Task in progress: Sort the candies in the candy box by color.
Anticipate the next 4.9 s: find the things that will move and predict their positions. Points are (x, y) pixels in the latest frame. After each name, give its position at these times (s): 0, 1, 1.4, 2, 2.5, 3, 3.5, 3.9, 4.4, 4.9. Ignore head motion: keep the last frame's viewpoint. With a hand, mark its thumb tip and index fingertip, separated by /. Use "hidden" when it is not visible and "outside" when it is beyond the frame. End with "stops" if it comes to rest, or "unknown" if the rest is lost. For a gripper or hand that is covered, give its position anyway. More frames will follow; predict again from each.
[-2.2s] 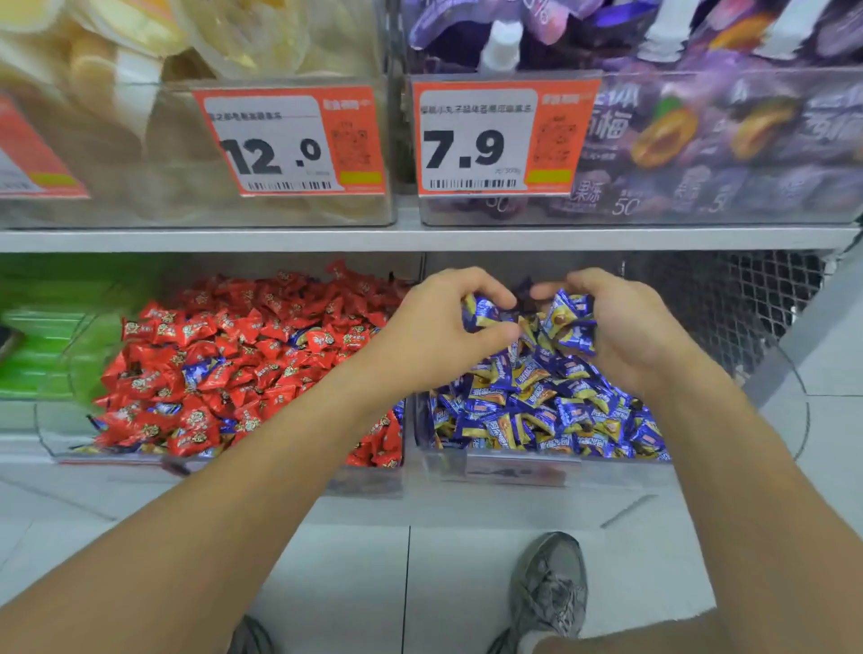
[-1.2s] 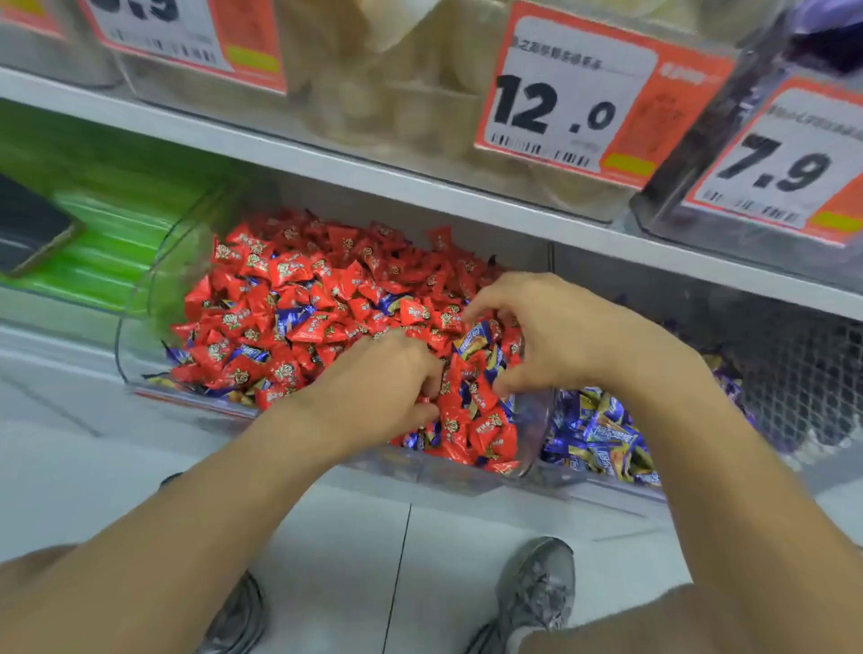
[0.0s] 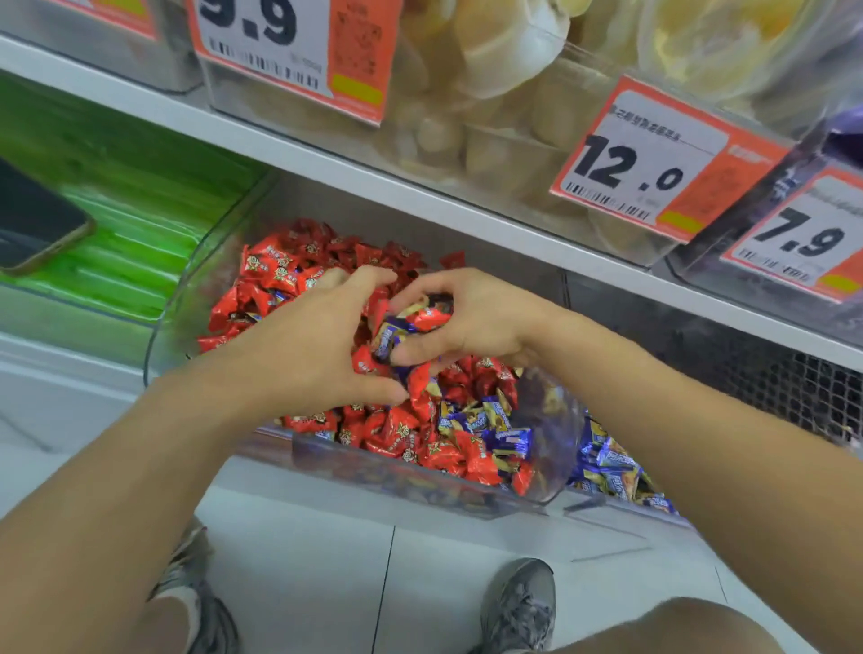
bunch of blue wrapped candies: hidden (376, 346) (376, 305) (381, 363) (356, 322) (357, 330) (426, 334) (579, 340) (664, 384) hidden
bunch of blue wrapped candies: hidden hidden (483, 328) (480, 368) (479, 352) (419, 392) (501, 350) (662, 353) (723, 380) hidden
left hand: (407, 398)/(400, 272) (384, 356)/(388, 328) (389, 308)/(393, 306) (409, 383)/(399, 354) (385, 326)/(367, 317) (388, 307)/(363, 325) (465, 307)/(442, 326) (627, 317)/(599, 341) (687, 403)/(695, 348) (433, 364)/(431, 324)
right hand: (395, 363)/(388, 316) (455, 327)/(445, 294) (467, 321)/(470, 287) (475, 380)/(476, 355) (469, 343)/(465, 336) (408, 404)/(392, 373) (464, 341)/(456, 309) (634, 337)/(629, 335) (717, 397)/(707, 347) (564, 362)/(552, 339)

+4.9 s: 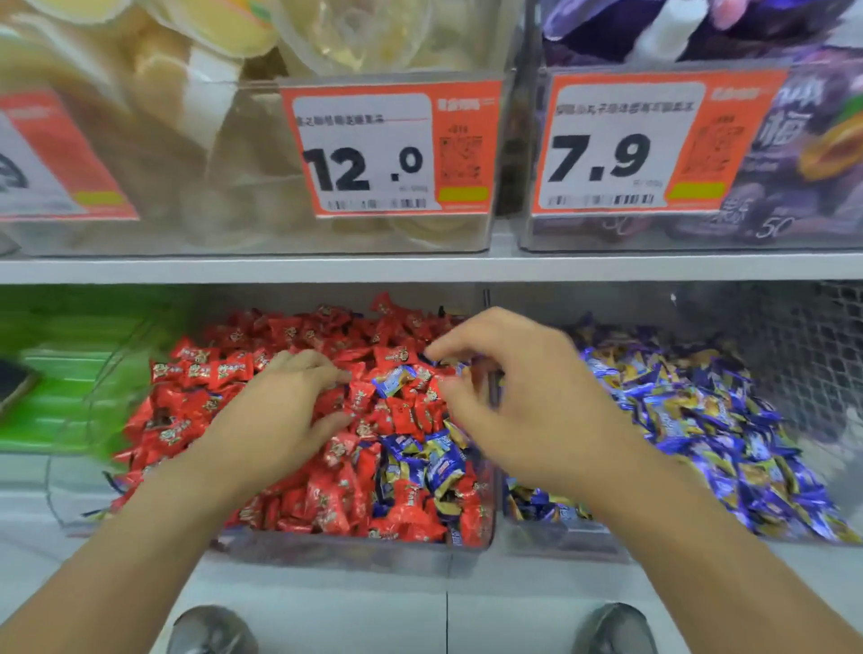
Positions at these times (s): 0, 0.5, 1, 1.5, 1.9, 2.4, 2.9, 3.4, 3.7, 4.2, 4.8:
bunch of blue wrapped candies: hidden hidden (256, 393) (358, 429) (326, 420) (332, 421) (338, 422) (321, 388) (349, 375) (522, 333) hidden
bunch of blue wrapped candies: hidden hidden (379, 386) (391, 395) (401, 403) (437, 463) (403, 416) (379, 367) (451, 348) (611, 320) hidden
left hand: (358, 415)/(355, 373) (325, 425)/(314, 398) (306, 404)/(287, 377) (385, 455)/(380, 435) (361, 432)/(353, 435) (425, 479)/(393, 444) (365, 425)/(348, 419) (360, 379)/(358, 395) (345, 345)/(352, 381) (526, 330)/(551, 300) (440, 473)/(442, 443)
right hand: (444, 379)/(422, 358) (406, 397)/(372, 376) (372, 367)/(364, 374) (396, 441)/(387, 428) (388, 413)/(385, 414) (443, 493)/(430, 445) (384, 431)/(409, 415) (337, 377)/(364, 379) (419, 352)/(429, 347) (579, 320)/(574, 317) (432, 394)/(433, 385)

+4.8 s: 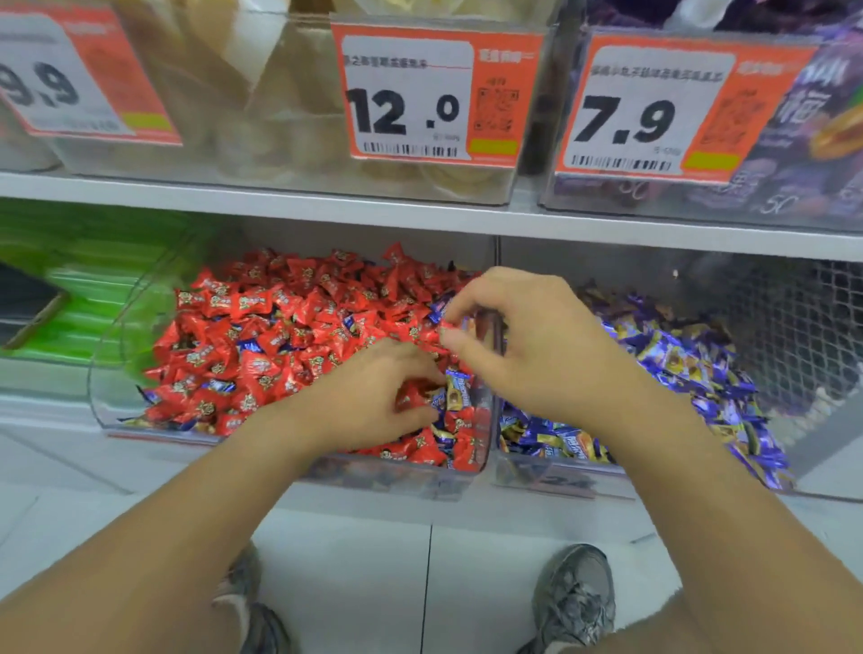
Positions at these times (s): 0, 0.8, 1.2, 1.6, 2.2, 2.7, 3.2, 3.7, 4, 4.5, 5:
bunch of red and blue candies: hidden (406, 415) (404, 421) (383, 412) (364, 398) (326, 349) (326, 368) hidden hidden hidden hidden
bunch of blue wrapped candies: hidden hidden hidden hidden hidden hidden (263, 327) (284, 353) (286, 315) (290, 351) (294, 384)
bunch of blue wrapped candies: hidden hidden hidden hidden hidden hidden (384, 320) (408, 331) (400, 340) (386, 353) (419, 371)
left hand: (441, 410)/(444, 386) (374, 393)/(373, 382) (374, 358)/(366, 356) (367, 412)/(367, 402) (347, 446)/(363, 364) (312, 394)/(308, 320) (280, 331)/(275, 320) (294, 365)/(306, 326) (284, 316)/(309, 295) (312, 354)/(306, 366) (305, 390)/(303, 379)
right hand: (442, 335)/(444, 328) (431, 457)/(379, 399) (426, 466)/(376, 399) (359, 457)/(365, 399) (371, 435)/(362, 403) (320, 404)/(313, 308) (363, 327)/(355, 313) (408, 338)/(370, 338) (411, 347)/(392, 321) (372, 377)/(371, 354) (434, 358)/(426, 355)

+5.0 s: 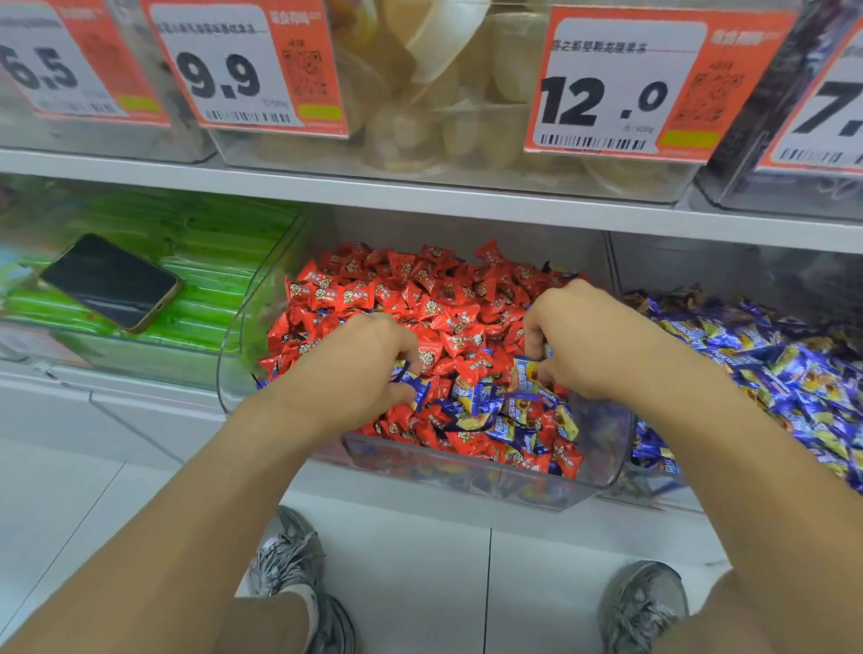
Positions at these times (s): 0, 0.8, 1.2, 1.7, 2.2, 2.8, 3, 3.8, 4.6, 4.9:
bunch of blue wrapped candies: (406, 382) (409, 326) (475, 353) (609, 364) hidden hidden hidden hidden hidden hidden
bunch of blue wrapped candies: (531, 375) (533, 331) (548, 352) (680, 328) (820, 329) hidden hidden hidden hidden hidden
bunch of blue wrapped candies: hidden hidden hidden hidden hidden hidden (490, 412) (472, 384) (401, 322) (415, 326)
bunch of blue wrapped candies: hidden hidden hidden hidden hidden hidden hidden hidden (512, 321) (513, 344)
left hand: (417, 388)/(415, 376) (430, 325)/(409, 330) (490, 325)/(468, 360) (630, 285)/(644, 323) (788, 324)/(736, 300) (507, 425)/(501, 393) (495, 426)/(495, 391) (473, 398)/(460, 372) (406, 325)/(402, 310) (420, 332)/(415, 313)
right hand: (548, 362)/(540, 359) (511, 321)/(519, 322) (530, 355)/(513, 367) (620, 325)/(619, 305) outside/(825, 269) (532, 391)/(528, 379) (538, 460)/(570, 399) (495, 447)/(482, 380) (479, 332)/(476, 299) (487, 366)/(468, 339)

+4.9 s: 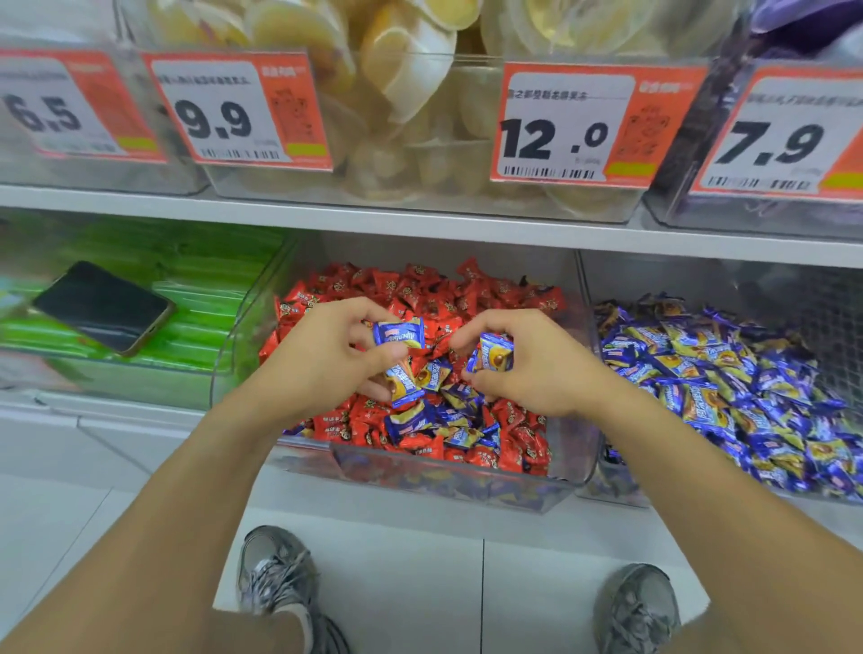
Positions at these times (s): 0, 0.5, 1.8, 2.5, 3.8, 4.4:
bunch of blue wrapped candies: (399, 340) (399, 357) hidden (408, 401) hidden hidden
bunch of blue wrapped candies: (492, 353) (475, 348) (453, 350) (468, 405) hidden hidden
left hand: (405, 346)/(399, 327) (395, 358)/(413, 342) (397, 326)/(384, 365) (428, 418)/(428, 398) (675, 319)/(677, 296) (457, 429)/(449, 395)
right hand: (469, 375)/(450, 351) (457, 369)/(435, 348) (433, 356)/(451, 348) (455, 435)/(442, 385) (739, 325)/(744, 282) (495, 398)/(485, 363)

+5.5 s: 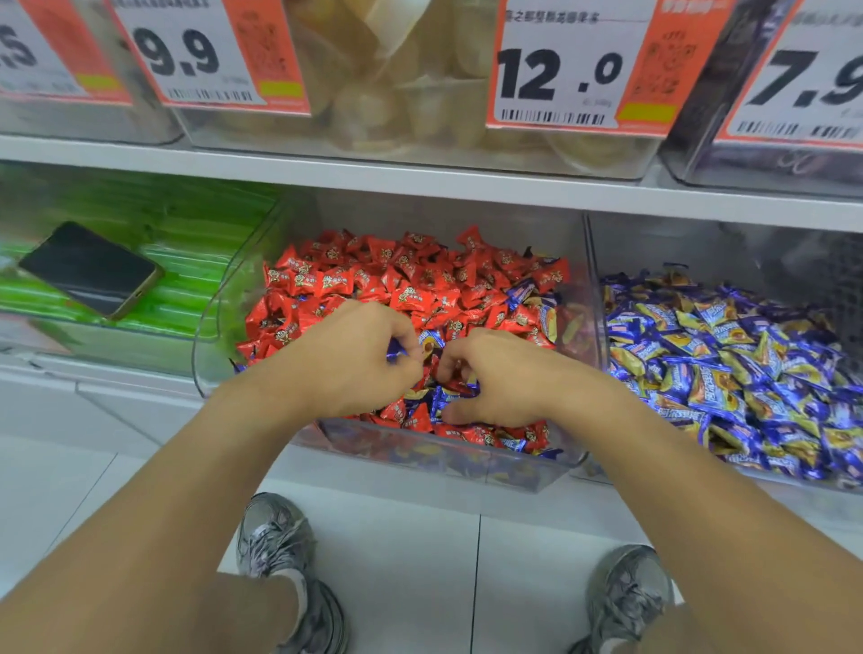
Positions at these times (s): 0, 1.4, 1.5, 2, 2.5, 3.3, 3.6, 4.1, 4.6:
bunch of blue wrapped candies: (411, 348) (423, 344) (427, 345) (425, 326) (434, 337) (467, 292) (576, 301) (708, 305) hidden
bunch of blue wrapped candies: (452, 395) (454, 377) (454, 376) (473, 394) (492, 412) (525, 304) (675, 293) (763, 318) hidden
left hand: (410, 358)/(417, 371) (436, 352)/(419, 339) (442, 354)/(414, 343) (438, 353)/(412, 334) (451, 359)/(426, 336) (495, 294)/(480, 299) (594, 309)/(588, 292) (753, 337)/(708, 267) (482, 421)/(488, 378)
right hand: (439, 414)/(437, 378) (444, 397)/(438, 390) (450, 375)/(449, 372) (477, 360)/(481, 352) (510, 442)/(464, 403) (492, 323)/(485, 272) (635, 302)/(637, 270) (752, 283)/(736, 256) (583, 312)/(573, 313)

